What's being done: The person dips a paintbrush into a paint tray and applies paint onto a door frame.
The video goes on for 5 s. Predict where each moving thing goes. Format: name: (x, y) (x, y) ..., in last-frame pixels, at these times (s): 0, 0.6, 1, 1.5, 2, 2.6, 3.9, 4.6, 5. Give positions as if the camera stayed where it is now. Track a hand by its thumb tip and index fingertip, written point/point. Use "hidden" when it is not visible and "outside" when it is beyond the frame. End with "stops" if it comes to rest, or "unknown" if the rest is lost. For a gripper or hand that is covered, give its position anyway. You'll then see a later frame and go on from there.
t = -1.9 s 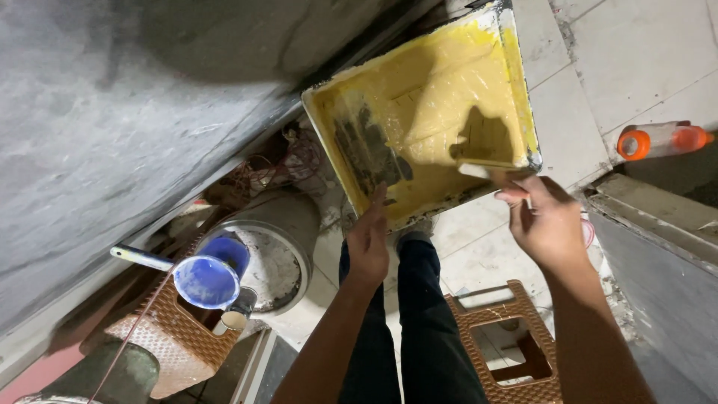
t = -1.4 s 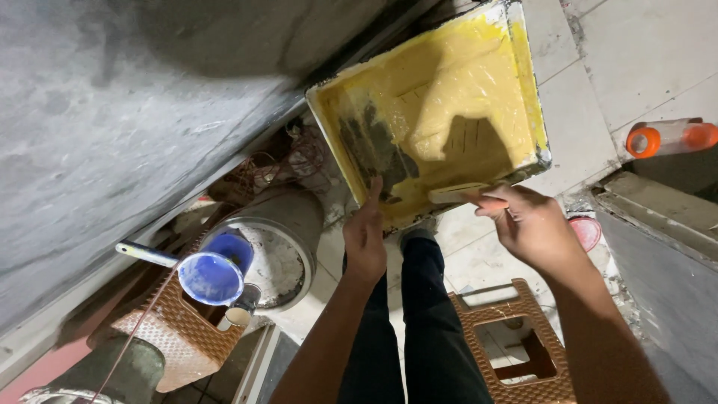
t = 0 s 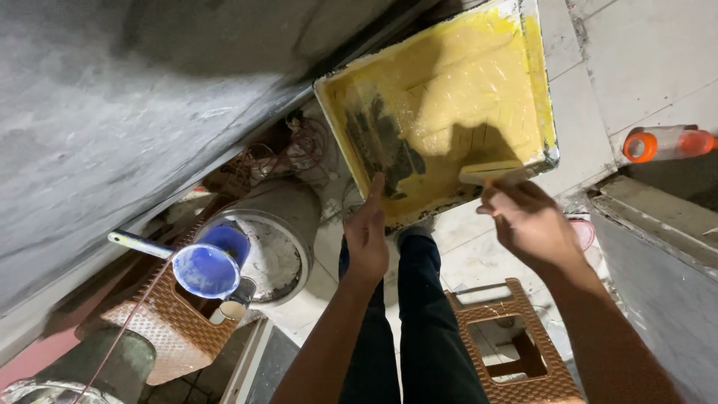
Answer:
wide paintbrush with orange handle: (495, 178) (413, 215) (495, 178) (492, 167) (475, 181) (508, 228) outside outside outside
left hand: (376, 208)/(377, 181) (365, 201)/(367, 175) (364, 202)/(366, 177) (381, 208)/(387, 184) (377, 211)/(389, 217) (360, 230)/(375, 196) outside/(598, 381) outside outside
right hand: (508, 202)/(489, 196) (426, 227)/(422, 211) (507, 206)/(499, 191) (507, 188)/(514, 176) (490, 197)/(498, 186) (577, 264)/(562, 258) outside outside outside

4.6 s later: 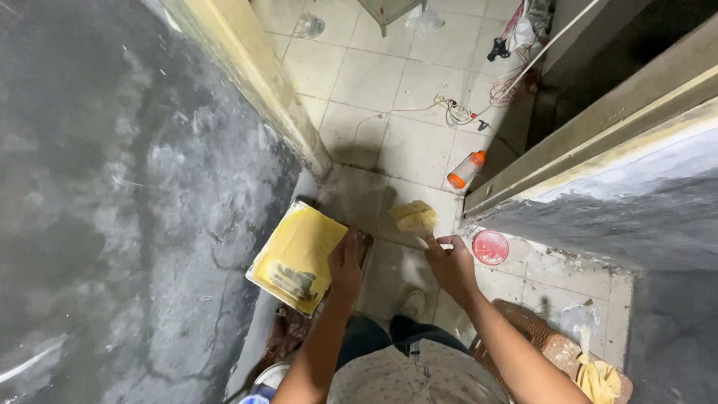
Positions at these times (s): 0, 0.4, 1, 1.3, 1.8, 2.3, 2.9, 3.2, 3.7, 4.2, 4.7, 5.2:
wide paintbrush with orange handle: (422, 228) (430, 205) (451, 183) (453, 170) (476, 115) (492, 76) (499, 42) (505, 29) (515, 16) (527, 15) outside outside
left hand: (352, 241)/(355, 228) (367, 217)/(368, 206) (392, 175)/(401, 166) (400, 160)/(411, 152) (431, 121)/(436, 110) (453, 82)/(459, 73) (460, 42)/(466, 35) (462, 32)/(471, 31) (473, 16)/(484, 15) (487, 16)/(497, 15) outside outside
right hand: (426, 243)/(437, 247) (436, 227)/(444, 226) (451, 207)/(456, 204) (459, 192)/(467, 186) (481, 140)/(490, 131) (500, 95)/(508, 83) (503, 62)/(510, 56) (503, 52)/(510, 46) (507, 39)/(516, 31) (520, 41)/(527, 27) (519, 21)/(528, 5) outside

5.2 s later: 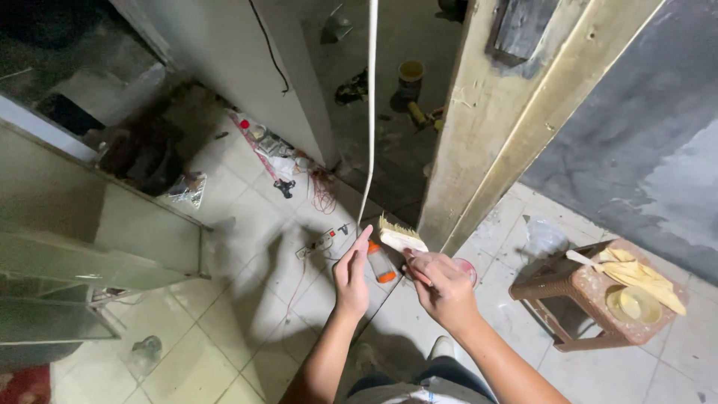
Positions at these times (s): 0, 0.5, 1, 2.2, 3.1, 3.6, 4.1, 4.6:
wide paintbrush with orange handle: (404, 242) (421, 215) (423, 176) (432, 186) (423, 204) (437, 165) (431, 153) (396, 226)
left hand: (359, 248)/(368, 230) (361, 232)/(370, 213) (355, 206)/(371, 187) (358, 200)/(378, 182) (359, 200)/(380, 185) (354, 202)/(375, 186) (352, 198)/(371, 179) (339, 198)/(359, 181)
right hand: (413, 274)/(414, 266) (421, 253)/(425, 240) (413, 225)/(418, 215) (416, 231)/(414, 213) (403, 245)/(401, 230) (420, 209)/(421, 194) (405, 212)/(403, 206) (382, 274)/(380, 259)

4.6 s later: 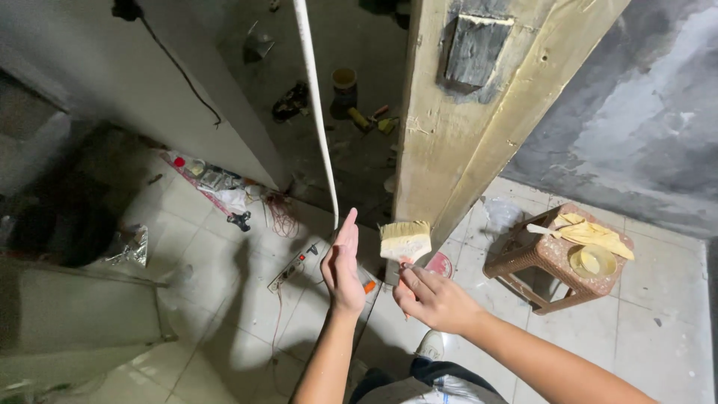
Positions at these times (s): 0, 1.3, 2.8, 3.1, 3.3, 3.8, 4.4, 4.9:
wide paintbrush with orange handle: (406, 248) (426, 229) (423, 239) (428, 213) (443, 178) (417, 237) (441, 198) (440, 208)
left hand: (340, 244)/(351, 216) (353, 249)/(364, 223) (356, 261)/(365, 234) (359, 261)/(368, 234) (362, 264)/(367, 233) (350, 262)/(360, 234) (357, 266)/(367, 238) (352, 269)/(361, 241)
right hand: (412, 302)/(404, 289) (422, 281)/(421, 276) (428, 277)/(421, 267) (434, 269)/(432, 262) (443, 262)/(450, 269) (422, 288)/(419, 286) (447, 258)/(445, 252) (427, 278)/(430, 267)

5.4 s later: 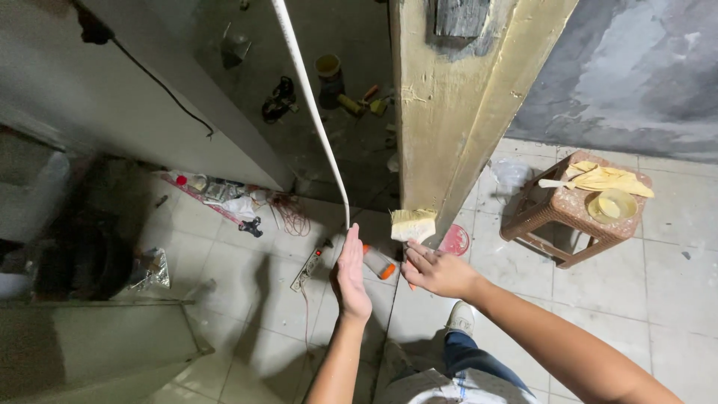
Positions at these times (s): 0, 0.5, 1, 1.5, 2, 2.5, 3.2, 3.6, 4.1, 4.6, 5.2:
wide paintbrush with orange handle: (413, 230) (414, 180) (411, 233) (418, 238) (425, 221) (413, 244) (403, 246) (421, 234) (403, 245) (395, 242) (399, 235)
left hand: (340, 260)/(353, 229) (339, 255)/(351, 227) (326, 254)/(343, 221) (339, 256)/(359, 229) (345, 249)/(362, 221) (348, 261)/(364, 237) (351, 264)/(363, 245) (348, 266)/(360, 247) (351, 270)/(363, 254) (348, 275)/(359, 259) (337, 271)/(349, 251)
right hand: (422, 271)/(412, 263) (417, 261)/(420, 247) (430, 285)/(425, 280) (428, 279)/(420, 270) (438, 285)/(435, 282) (425, 291)/(420, 287) (414, 290)/(408, 283) (427, 295)/(425, 290) (412, 290)/(403, 289) (394, 275)/(388, 269) (404, 279)/(401, 281)

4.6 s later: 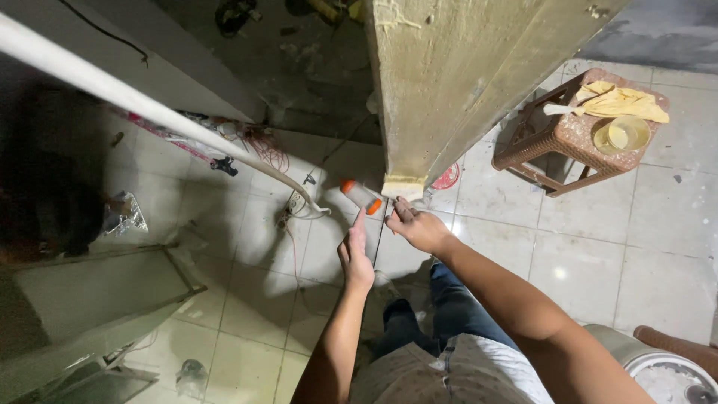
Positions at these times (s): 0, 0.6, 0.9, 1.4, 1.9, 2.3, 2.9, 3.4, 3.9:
wide paintbrush with orange handle: (402, 191) (415, 189) (415, 197) (411, 204) (403, 187) (404, 187) (401, 195) (397, 188) (396, 185)
right hand: (400, 226)/(393, 221) (418, 239)/(416, 243) (420, 242)/(415, 241) (410, 237)/(405, 229) (411, 227)/(408, 224) (418, 239)/(412, 239) (408, 232)/(402, 228) (398, 233)/(392, 226) (404, 229)/(394, 221)

